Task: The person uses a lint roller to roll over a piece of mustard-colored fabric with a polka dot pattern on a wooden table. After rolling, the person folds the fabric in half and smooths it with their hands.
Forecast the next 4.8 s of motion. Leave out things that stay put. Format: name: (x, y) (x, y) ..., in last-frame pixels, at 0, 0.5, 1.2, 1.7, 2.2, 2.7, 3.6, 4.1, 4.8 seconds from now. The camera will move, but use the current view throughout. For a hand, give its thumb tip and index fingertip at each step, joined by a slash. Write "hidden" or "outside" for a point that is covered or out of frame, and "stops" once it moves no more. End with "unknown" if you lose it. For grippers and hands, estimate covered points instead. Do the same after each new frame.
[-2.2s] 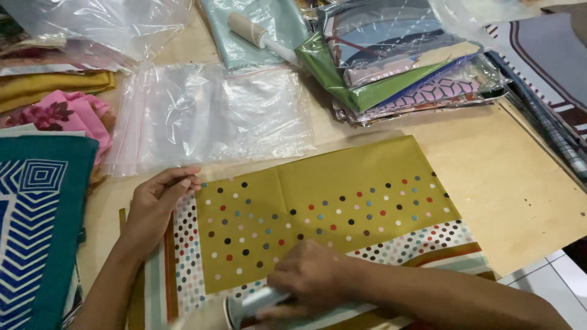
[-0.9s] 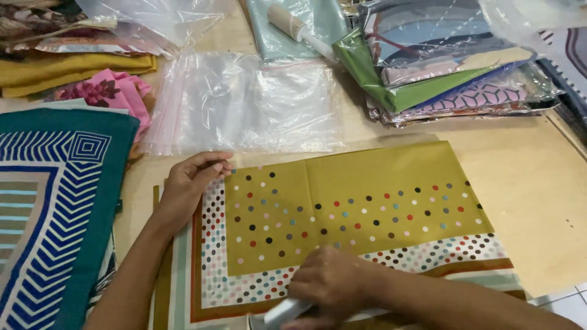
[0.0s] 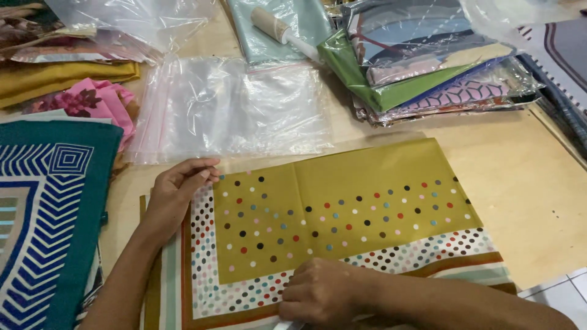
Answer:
lint roller with beige roll and pale handle: (286, 326) (274, 319) outside outside outside (229, 321) (229, 296) (233, 323) (232, 295)
right hand: (278, 318)/(293, 313) (281, 317)/(291, 305) (276, 319)/(293, 315) (281, 318)/(293, 319) (275, 329)/(288, 310) (268, 315)/(292, 294) (265, 302)/(294, 278) (271, 321)/(287, 298) (267, 302)/(295, 279)

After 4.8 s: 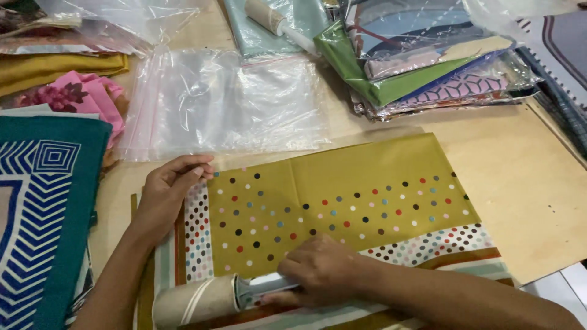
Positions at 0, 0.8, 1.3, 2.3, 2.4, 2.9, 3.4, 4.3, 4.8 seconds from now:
lint roller with beige roll and pale handle: (229, 295) (229, 308) (273, 321) (244, 320) (257, 322) (229, 299) (265, 324) (227, 298) (244, 325)
right hand: (265, 302)/(294, 278) (269, 314)/(287, 287) (278, 307)/(290, 302) (269, 327)/(286, 300) (274, 326)/(290, 298) (263, 303)/(295, 281) (273, 325)/(286, 303) (263, 305)/(288, 282) outside/(289, 303)

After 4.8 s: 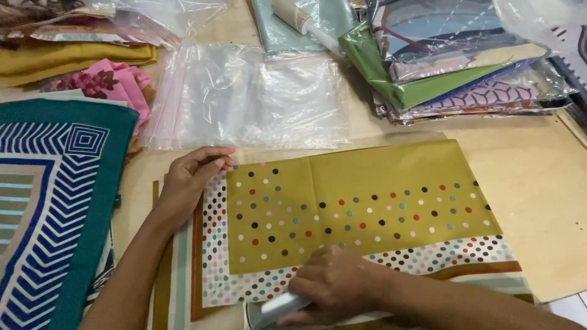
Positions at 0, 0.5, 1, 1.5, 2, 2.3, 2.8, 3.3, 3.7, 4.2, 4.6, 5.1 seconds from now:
lint roller with beige roll and pale handle: (257, 315) (272, 322) (240, 292) outside (331, 134) (314, 133) (235, 178) (215, 167) (215, 169) (227, 205) (233, 210) (234, 191)
left hand: (222, 161)/(233, 152) (222, 162)/(233, 151) (222, 162)/(232, 152) (222, 163)/(232, 152) (196, 136)/(200, 121) (376, 277)/(366, 267) (371, 277)/(382, 268) (365, 277)/(367, 273) (369, 287)/(363, 277) (367, 287)/(361, 276) (365, 288)/(353, 282) (364, 286)/(352, 281)
right hand: (278, 323)/(302, 298) (288, 326)/(293, 302) (275, 300)/(299, 280) outside/(292, 311) (344, 167)/(332, 176) (334, 166)/(321, 174) (263, 177)/(262, 173) (241, 171)/(265, 165) (246, 171)/(275, 169) (251, 192)/(272, 189) (253, 167)/(261, 179) (265, 153)/(276, 176)

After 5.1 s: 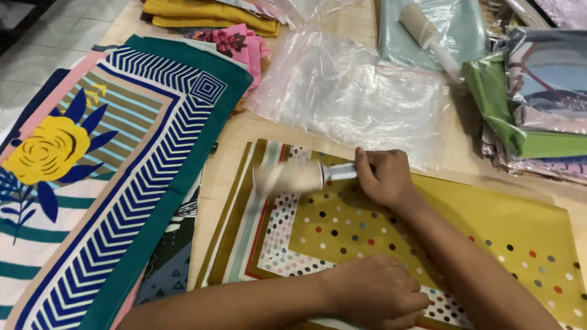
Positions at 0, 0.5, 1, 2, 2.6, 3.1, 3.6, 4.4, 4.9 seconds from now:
lint roller with beige roll and pale handle: (314, 176) (307, 163) (308, 188) (311, 181) (308, 184) (313, 173) (306, 156) (307, 191) (304, 168)

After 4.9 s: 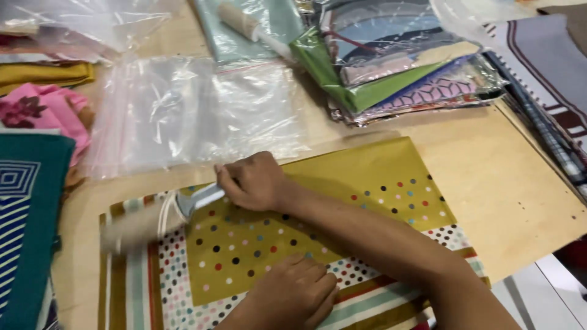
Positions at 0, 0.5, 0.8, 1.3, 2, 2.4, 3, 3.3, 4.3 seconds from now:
lint roller with beige roll and pale handle: (171, 212) (179, 222) (181, 230) (183, 234) (184, 228) (182, 224) (179, 209) (186, 213) (186, 209)
right hand: (217, 171)/(230, 188) (218, 171)/(238, 189) (219, 172)/(240, 191) (215, 175)/(239, 194) (218, 173)/(238, 193) (217, 173)/(238, 192) (220, 167)/(243, 189) (221, 165)/(245, 188) (221, 166)/(237, 186)

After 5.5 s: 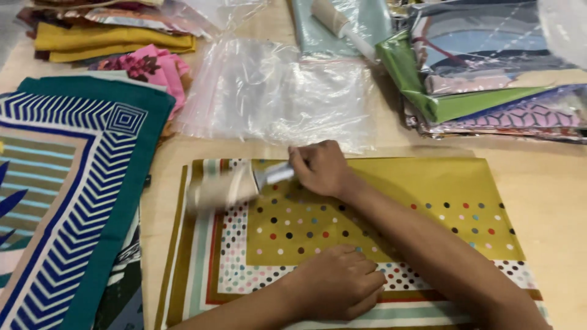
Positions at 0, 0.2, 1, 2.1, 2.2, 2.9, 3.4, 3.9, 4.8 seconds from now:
lint roller with beige roll and pale handle: (246, 182) (249, 181) (251, 206) (244, 184) (255, 217) (245, 188) (277, 115) (267, 224) outside
left hand: (382, 291)/(365, 288) (383, 291)/(366, 288) (385, 292)/(365, 288) (386, 292)/(366, 288) (385, 293)/(366, 289) (383, 297)/(366, 290) (355, 267)/(337, 260) (212, 174)/(209, 162) (205, 176)/(207, 159)
right hand: (290, 151)/(299, 172) (293, 145)/(309, 171) (290, 154)/(300, 176) (289, 155)/(293, 172) (286, 162)/(290, 180) (279, 159)/(289, 169) (313, 133)/(324, 154) (316, 253)/(303, 241) outside/(309, 319)

